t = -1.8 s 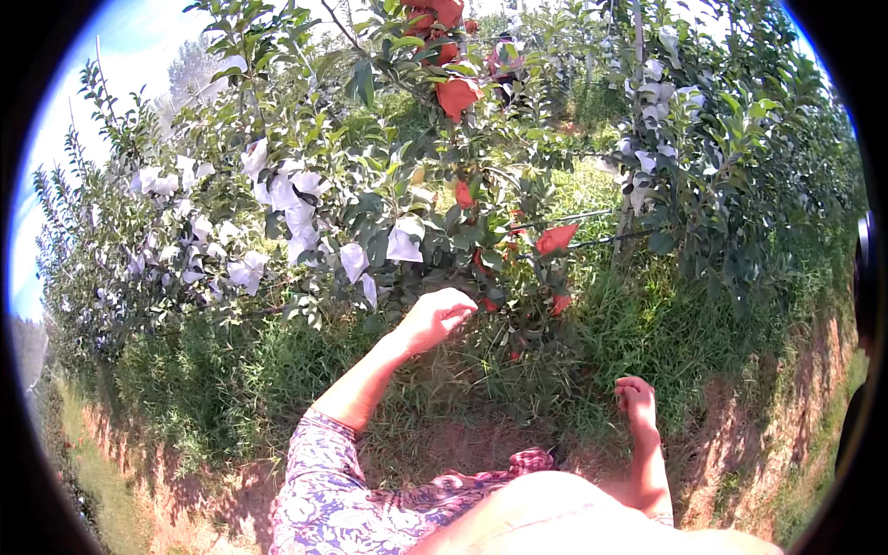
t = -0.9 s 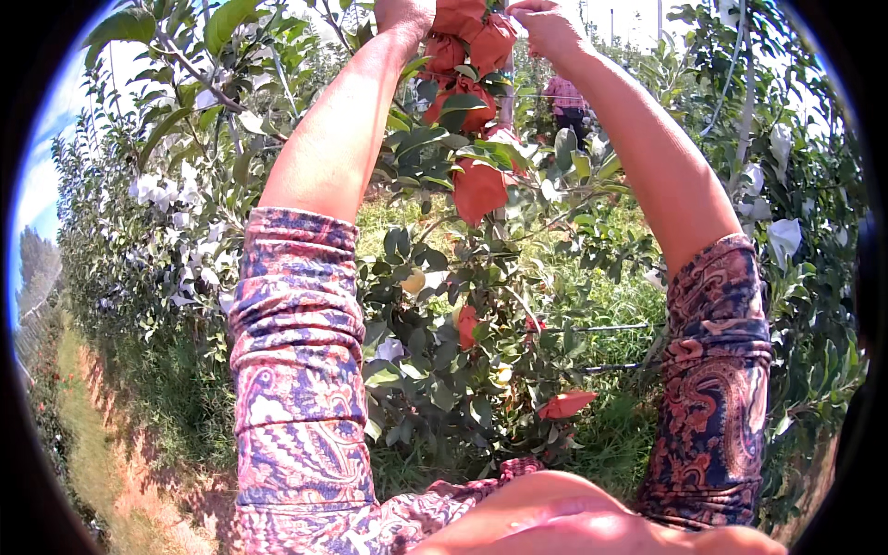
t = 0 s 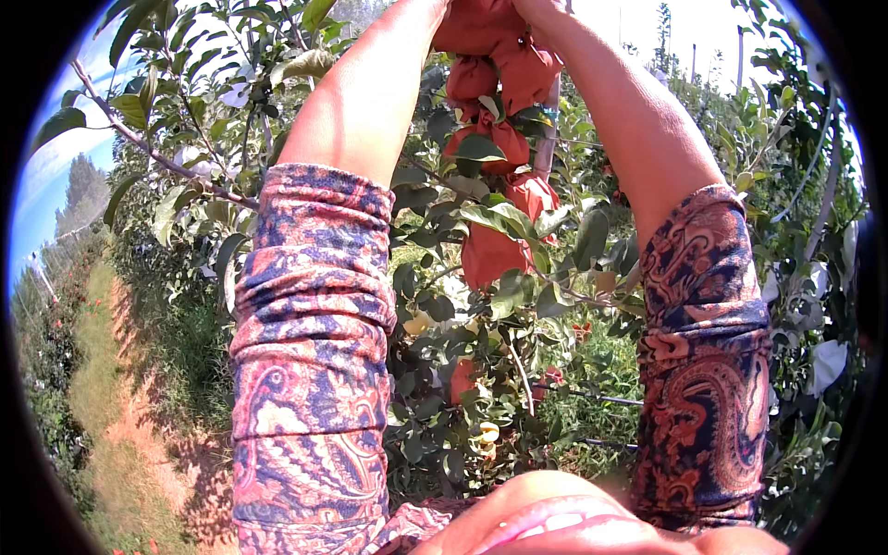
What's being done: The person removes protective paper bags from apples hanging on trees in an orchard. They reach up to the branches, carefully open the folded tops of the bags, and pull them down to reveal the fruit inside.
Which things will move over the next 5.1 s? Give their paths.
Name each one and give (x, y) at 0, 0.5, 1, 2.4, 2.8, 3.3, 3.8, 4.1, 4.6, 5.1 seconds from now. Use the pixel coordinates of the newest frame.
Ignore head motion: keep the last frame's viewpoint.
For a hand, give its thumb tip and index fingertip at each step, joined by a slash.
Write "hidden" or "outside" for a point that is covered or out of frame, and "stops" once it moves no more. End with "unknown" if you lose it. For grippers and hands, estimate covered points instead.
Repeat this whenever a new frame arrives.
red paper fruit bag: (480, 25) (485, 21) (487, 20) (566, 85) (622, 327) hidden hidden hidden hidden hidden
red paper fruit bag: (527, 76) (527, 76) (527, 76) hidden (536, 73) (535, 74) (540, 75) (533, 72) (581, 104) hidden
left hand: outside outside outside (474, 24)/(474, 14) (524, 42)/(529, 37) (504, 36)/(504, 35) (525, 39)/(520, 29) (504, 25)/(504, 15) (548, 127)/(545, 115) (457, 57)/(460, 48)
right hand: outside outside outside (598, 78)/(581, 63) (568, 41)/(554, 21) (533, 38)/(535, 43) (529, 34)/(528, 37) (512, 30)/(512, 32) (567, 72)/(560, 74) (502, 61)/(517, 60)

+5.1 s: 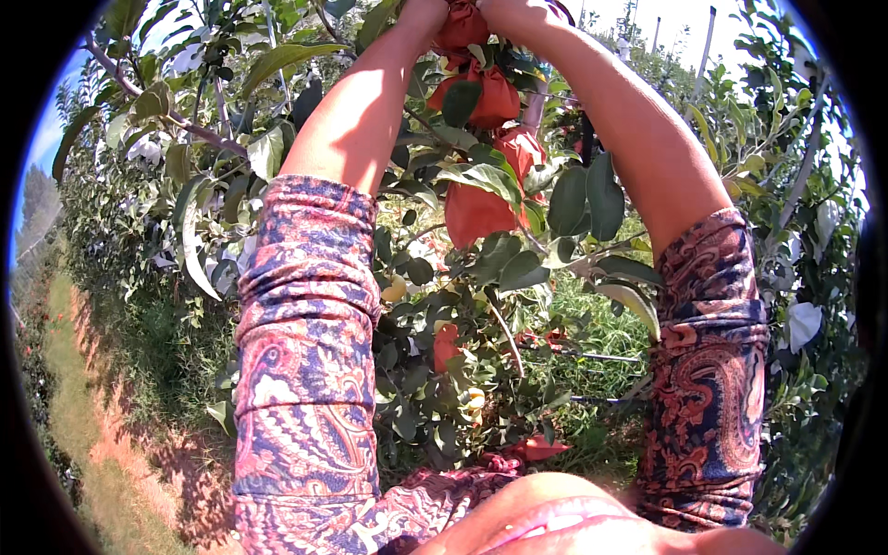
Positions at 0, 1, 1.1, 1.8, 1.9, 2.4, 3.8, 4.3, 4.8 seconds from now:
red paper fruit bag: (462, 25) (468, 32) (469, 32) (531, 61) (559, 109) (615, 285) hidden hidden hidden
red paper fruit bag: (480, 97) (480, 97) (480, 97) (480, 97) (480, 97) (501, 98) (492, 102) (521, 128) (428, 91)
left hand: (433, 10)/(437, 2) outside outside outside (482, 9)/outside (496, 63)/(488, 64) (420, 61)/(410, 56) (509, 87)/(512, 81) (477, 130)/(468, 125)
right hand: (485, 15)/(500, 16) outside outside (617, 50)/(602, 46) (652, 74)/(640, 74) (506, 71)/(506, 67) (514, 92)/(513, 93) (679, 159)/(679, 151) (500, 116)/(494, 116)

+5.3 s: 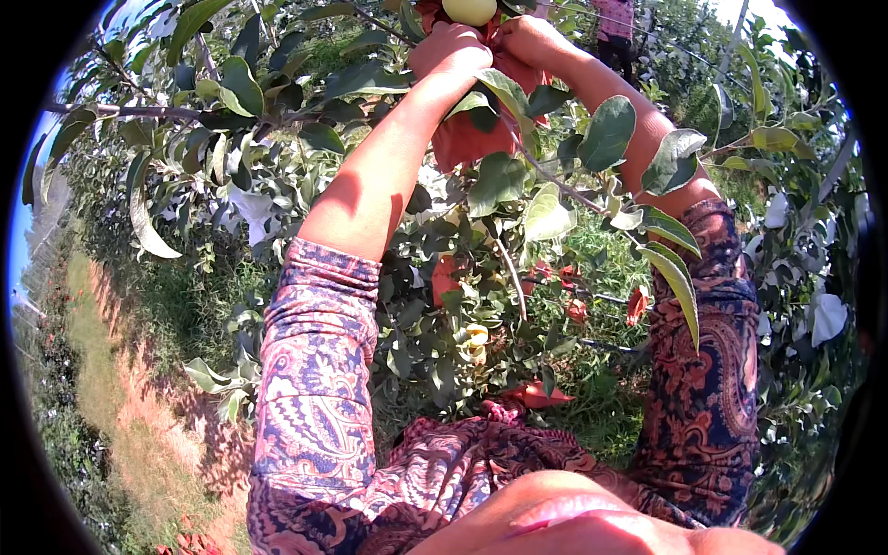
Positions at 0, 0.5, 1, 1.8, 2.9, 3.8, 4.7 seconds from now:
red paper fruit bag: (433, 17) hidden hidden (462, 34) (462, 26) (472, 32) (480, 34)
red paper fruit bag: (513, 67) (519, 81) (502, 73) (525, 70) (530, 63) (535, 69) (540, 71)
left hand: (481, 58)/(480, 53) (490, 52)/(487, 54) (477, 63)/(477, 58) (492, 87)/(490, 75) (489, 69)/(479, 62) (493, 68)/(478, 66) (498, 72)/(484, 69)
right hand: (498, 46)/(495, 43) (507, 50)/(509, 54) (505, 44)/(504, 49) (522, 40)/(527, 48) (510, 98)/(525, 59) (507, 94)/(520, 60) (515, 101)/(532, 60)

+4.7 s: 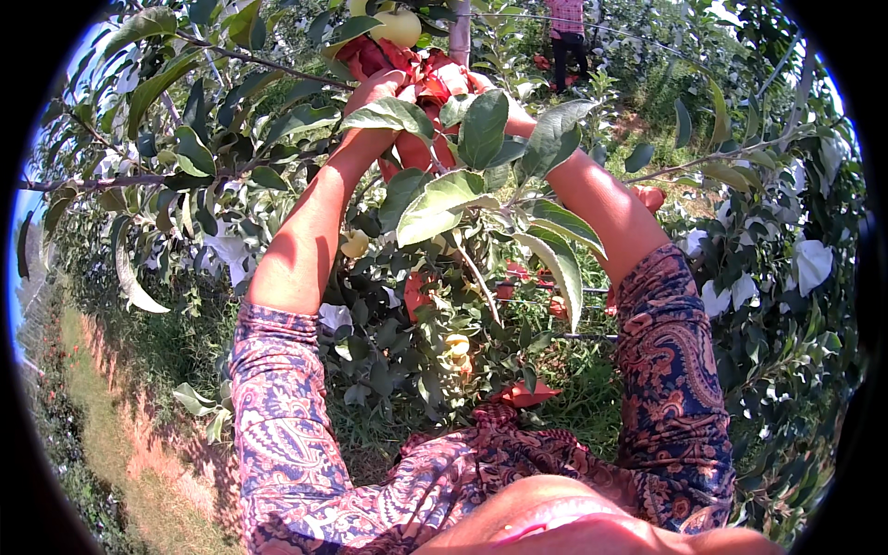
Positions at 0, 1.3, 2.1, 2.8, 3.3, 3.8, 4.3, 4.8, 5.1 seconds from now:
red paper fruit bag: (375, 58) outside outside hidden hidden hidden hidden hidden hidden
red paper fruit bag: (443, 78) hidden hidden (402, 102) (528, 129) (422, 420) stops
red paper fruit bag: (419, 151) (419, 151) (419, 151) (419, 151) (419, 151) (429, 148) (453, 142) (472, 141) (466, 140)
left hand: (416, 87)/(404, 87) outside (364, 552)/(359, 552) (365, 486)/(364, 480) (407, 355)/(408, 342) (388, 127)/(389, 119) (410, 105)/(412, 101) (418, 111)/(421, 104) (416, 97)/(421, 106)
right hand: (442, 111)/(456, 68) (328, 210)/(320, 167) (339, 201)/(331, 174) (470, 122)/(473, 109) (551, 139)/(542, 128) (424, 236)/(405, 217) (414, 102)/(409, 103) (435, 108)/(439, 104) (442, 107)/(447, 103)

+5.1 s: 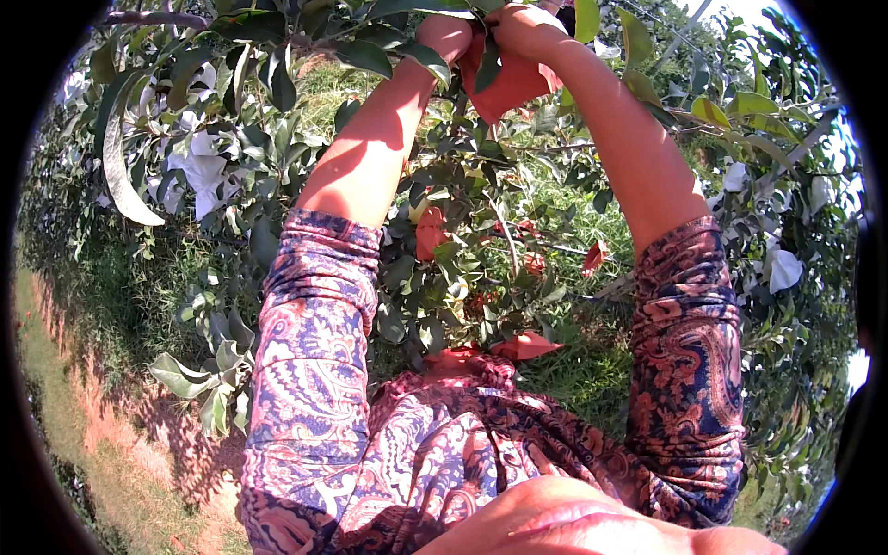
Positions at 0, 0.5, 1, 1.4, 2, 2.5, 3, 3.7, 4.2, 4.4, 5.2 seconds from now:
red paper fruit bag: (506, 79) (498, 78) (507, 88) (511, 83) (504, 82) (505, 122) (515, 143) (630, 313) (526, 345) hidden hidden
red paper fruit bag: hidden hidden hidden hidden hidden (479, 95) (479, 95) (479, 95) (494, 76) (490, 79) (487, 76)
left hand: (473, 24)/(472, 35) (456, 29)/(449, 28) (469, 31)/(463, 28) (465, 30)/(459, 25) (462, 51)/(461, 49) (505, 142)/(506, 135) (521, 181)/(522, 173) (514, 167)/(507, 149) (475, 74)/(473, 68) (462, 73)/(465, 65) (470, 73)/(461, 70)
right hand: (502, 40)/(504, 39) (480, 25)/(486, 26) (483, 22)/(484, 22) (475, 25)/(489, 22) (478, 30)/(481, 26) (482, 42)/(480, 30) (524, 96)/(526, 61) (628, 264)/(629, 251) (533, 72)/(513, 62) (526, 68)/(510, 59) (496, 60)/(490, 42)

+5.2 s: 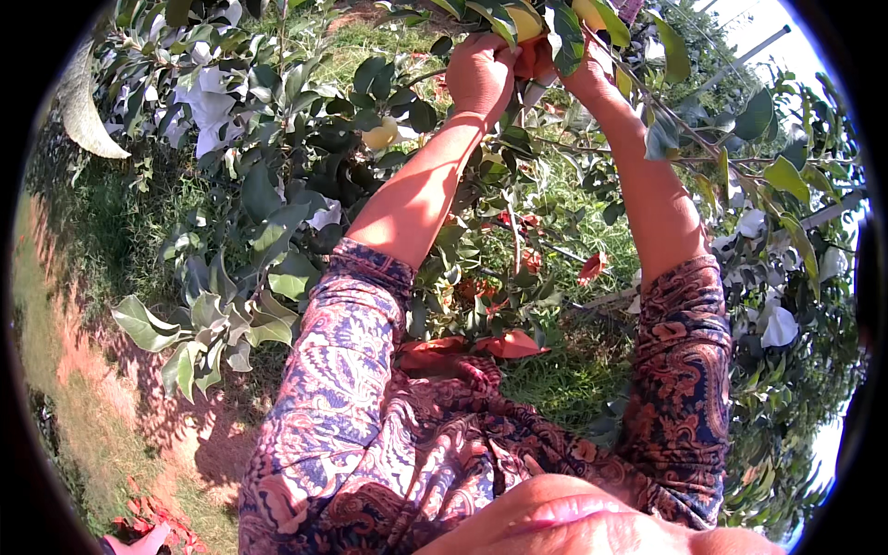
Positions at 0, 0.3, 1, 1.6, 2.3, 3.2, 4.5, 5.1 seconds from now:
red paper fruit bag: (534, 58) (539, 59) (548, 63) (533, 62) (490, 108) hidden hidden hidden
red paper fruit bag: (435, 211) (435, 211) (435, 211) (435, 211) (435, 211) (445, 212) (448, 222) (399, 247)
left hand: (514, 52)/(505, 47) (534, 60)/(518, 54) (541, 62)/(543, 41) (511, 63)/(527, 54) (459, 92)/(470, 75) (439, 195)/(454, 193) (427, 176)/(433, 176) (379, 225)/(376, 220)
right hand: (546, 46)/(543, 26) (558, 50)/(554, 33) (570, 68)/(572, 45) (529, 45)/(530, 35) (536, 52)/(539, 45) (465, 223)/(465, 208) (459, 215)/(461, 211) (465, 243)/(459, 232)

